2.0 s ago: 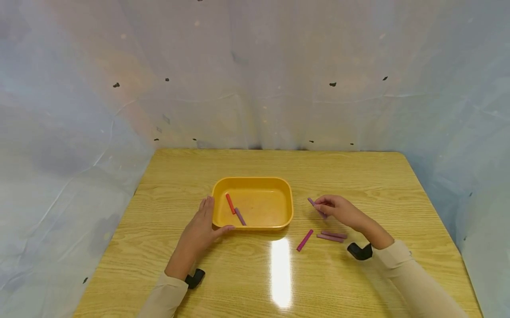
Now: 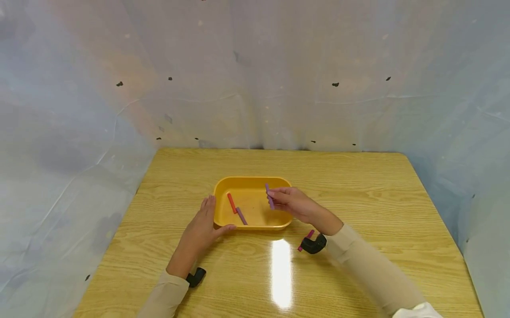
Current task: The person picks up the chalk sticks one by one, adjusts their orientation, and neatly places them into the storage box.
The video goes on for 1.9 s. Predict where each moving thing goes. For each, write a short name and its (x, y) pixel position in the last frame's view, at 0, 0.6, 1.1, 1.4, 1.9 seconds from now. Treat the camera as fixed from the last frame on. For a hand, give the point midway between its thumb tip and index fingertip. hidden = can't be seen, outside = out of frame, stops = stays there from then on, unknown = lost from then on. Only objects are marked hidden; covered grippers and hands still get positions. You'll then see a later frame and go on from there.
purple chalk stick: (269, 196) (260, 195) (255, 194) (253, 195) (247, 198)
right hand: (266, 196) (256, 194) (251, 192) (248, 194) (242, 198)

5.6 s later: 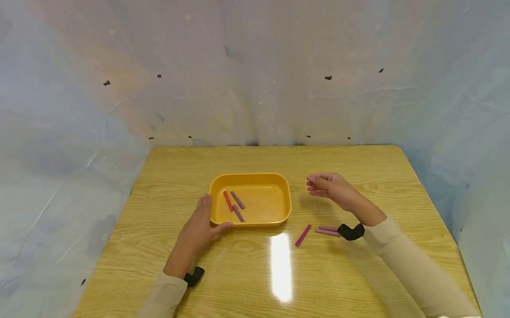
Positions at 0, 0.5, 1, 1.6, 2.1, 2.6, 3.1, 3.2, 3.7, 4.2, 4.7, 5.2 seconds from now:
pinkish-purple chalk stick: (330, 229) (330, 229) (330, 229) (332, 229) (332, 231) (333, 232) (332, 230) (332, 230) (331, 231) (330, 228) (330, 215) (326, 211)

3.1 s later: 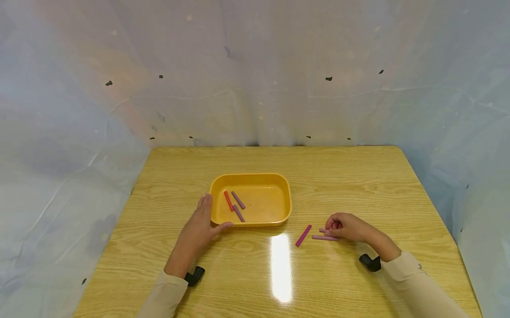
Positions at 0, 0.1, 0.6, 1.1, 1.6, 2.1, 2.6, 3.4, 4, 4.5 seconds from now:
pinkish-purple chalk stick: (332, 231) (332, 231) (331, 231) (330, 228) (330, 216) (326, 211) (321, 213) (295, 196) (272, 194) (258, 197)
right hand: (325, 232) (325, 232) (326, 230) (324, 226) (324, 214) (323, 207) (316, 211) (288, 195) (265, 193) (252, 196)

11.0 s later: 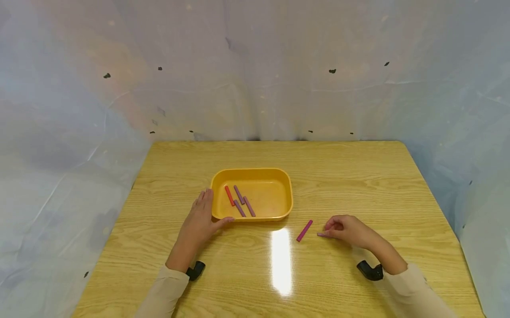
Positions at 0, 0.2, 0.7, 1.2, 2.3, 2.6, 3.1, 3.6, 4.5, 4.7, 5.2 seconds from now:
pinkish-purple chalk stick: (330, 235) (330, 235) (330, 236) (330, 236) (329, 234) (328, 227) (328, 213) (320, 200) (295, 188) (290, 187) (276, 187)
right hand: (324, 232) (326, 232) (328, 238) (329, 239) (328, 236) (328, 230) (325, 215) (318, 204) (292, 191) (287, 190) (272, 190)

